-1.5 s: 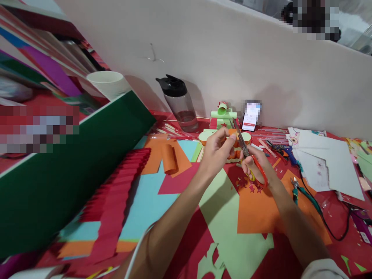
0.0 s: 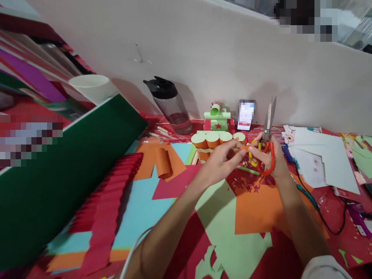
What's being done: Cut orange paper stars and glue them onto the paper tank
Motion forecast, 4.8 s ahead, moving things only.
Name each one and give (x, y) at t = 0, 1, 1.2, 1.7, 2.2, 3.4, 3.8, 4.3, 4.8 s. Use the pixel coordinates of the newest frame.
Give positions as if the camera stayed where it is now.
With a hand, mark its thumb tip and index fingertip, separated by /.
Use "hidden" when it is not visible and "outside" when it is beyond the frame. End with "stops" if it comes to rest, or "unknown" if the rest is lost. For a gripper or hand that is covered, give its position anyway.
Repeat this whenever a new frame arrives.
scissors with red and yellow handles: (266, 141) (245, 151) (243, 152) stops
small orange paper star cutout: (246, 148) (228, 133) stops
left hand: (246, 150)/(241, 156) (229, 135)/(221, 143) (230, 134)/(220, 143) (231, 135)/(222, 143) (230, 135)/(223, 143) (231, 133)/(224, 143) (231, 133)/(224, 142) (231, 132)/(223, 142) (233, 136)/(223, 144)
right hand: (247, 149)/(257, 141) (243, 158)/(240, 158) (237, 162)/(239, 160) (238, 159)/(239, 160) (236, 161)/(240, 161) (245, 162)/(239, 162) (241, 160)/(239, 163) (240, 161)/(238, 163) (244, 161)/(238, 162)

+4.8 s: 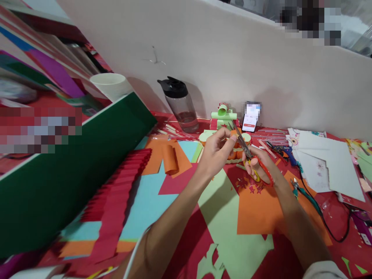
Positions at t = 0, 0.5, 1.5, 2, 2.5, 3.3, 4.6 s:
scissors with red and yellow handles: (248, 153) (246, 153) (247, 153) (248, 153) (248, 153) (247, 152) (267, 144)
small orange paper star cutout: (235, 133) (234, 133) (235, 133) (235, 134) (234, 133) (234, 133) (249, 151)
left hand: (241, 136)/(230, 144) (239, 136)/(230, 147) (241, 135)/(230, 148) (240, 135)/(231, 147) (239, 136)/(232, 142) (238, 136)/(229, 142) (251, 153)/(245, 159)
right hand: (250, 160)/(243, 162) (249, 159)/(242, 161) (249, 159)/(242, 161) (247, 161)/(243, 162) (247, 160)/(244, 162) (246, 160)/(244, 162) (249, 150)/(258, 144)

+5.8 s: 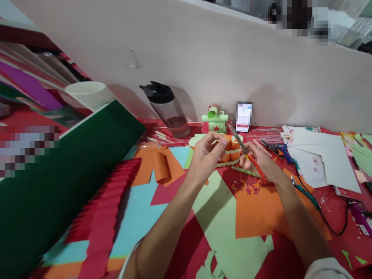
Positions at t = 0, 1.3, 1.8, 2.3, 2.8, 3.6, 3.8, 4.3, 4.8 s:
scissors with red and yellow handles: (245, 151) (240, 156) (240, 155) (241, 155) (241, 155) (239, 156) stops
right hand: (237, 166)/(240, 155) (234, 164)/(237, 163) (238, 163)/(238, 163) (235, 164)/(237, 163) (235, 164)/(237, 164) (239, 162)/(235, 164) stops

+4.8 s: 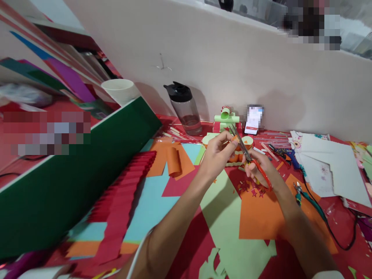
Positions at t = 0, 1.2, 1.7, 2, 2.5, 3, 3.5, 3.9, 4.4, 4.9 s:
scissors with red and yellow handles: (248, 157) (271, 146) (272, 145) (268, 148) (250, 157) stops
small orange paper star cutout: (236, 138) (252, 152) (254, 152) (247, 145) (235, 135) stops
left hand: (240, 142)/(233, 147) (251, 155)/(248, 160) (254, 156)/(250, 161) (248, 147)/(242, 151) (238, 137)/(231, 143) stops
right hand: (243, 166)/(244, 165) (253, 153)/(263, 146) (256, 151)/(263, 146) (258, 156)/(259, 148) (244, 167)/(244, 165) (246, 163)/(243, 164) (247, 162)/(244, 163) (247, 163)/(244, 163) (246, 163)/(245, 164) (249, 166)/(245, 164)

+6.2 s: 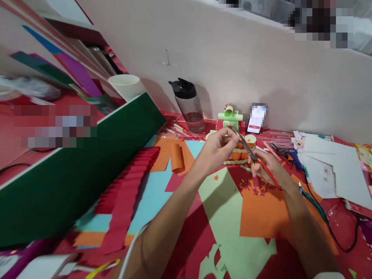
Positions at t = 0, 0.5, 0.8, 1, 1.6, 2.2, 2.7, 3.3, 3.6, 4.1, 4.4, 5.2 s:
scissors with red and yellow handles: (253, 157) (253, 156) (253, 156) (253, 156) (252, 155) (252, 155) (253, 154) (273, 145) (273, 146) (273, 145) (256, 154) (254, 155)
small orange paper star cutout: (238, 136) (238, 136) (238, 136) (238, 136) (239, 137) (239, 136) (240, 138) (253, 153) (254, 154) (252, 147) (240, 134) (239, 135)
left hand: (244, 139)/(236, 144) (244, 139)/(236, 143) (243, 138)/(235, 143) (242, 137)/(235, 143) (243, 138)/(236, 145) (242, 138)/(235, 145) (244, 138)/(237, 146) (254, 157)/(249, 164) (256, 158)/(251, 163) (251, 146)/(247, 152) (240, 136)/(235, 142) (240, 136)/(236, 141)
right hand: (252, 164)/(250, 164) (251, 163)/(250, 165) (251, 164)/(250, 165) (251, 163)/(249, 165) (251, 160)/(249, 165) (247, 161)/(248, 165) (251, 157)/(248, 162) (254, 153)/(263, 146) (255, 153)/(263, 146) (257, 153)/(264, 146) (250, 167)/(250, 161) (245, 164)/(248, 162)

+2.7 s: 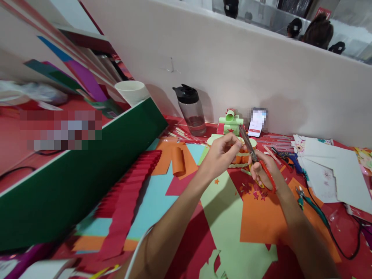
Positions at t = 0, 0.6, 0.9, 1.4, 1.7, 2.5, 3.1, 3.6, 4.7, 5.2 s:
scissors with red and yellow handles: (254, 157) (274, 149) (273, 149) (273, 149) (256, 158) (254, 159) (267, 160) (262, 188) (262, 192) (262, 192)
small orange paper star cutout: (241, 142) (254, 157) (254, 157) (252, 151) (241, 139) (240, 139) (237, 138) (233, 142) hidden (224, 195)
left hand: (245, 142)/(238, 150) (255, 161)/(250, 168) (256, 161)/(252, 167) (252, 150)/(248, 156) (241, 140)/(236, 146) (241, 140)/(237, 145) (236, 137)/(230, 142) (235, 142)/(229, 145) (217, 188)/(222, 190) (202, 194)/(209, 191)
right hand: (252, 161)/(249, 166) (255, 157)/(264, 150) (255, 156)/(264, 150) (257, 157)/(264, 150) (251, 170)/(251, 165) (245, 168)/(249, 166) (259, 174)/(262, 168) (276, 191)/(264, 190) (252, 145)/(248, 145) (249, 146)/(247, 146)

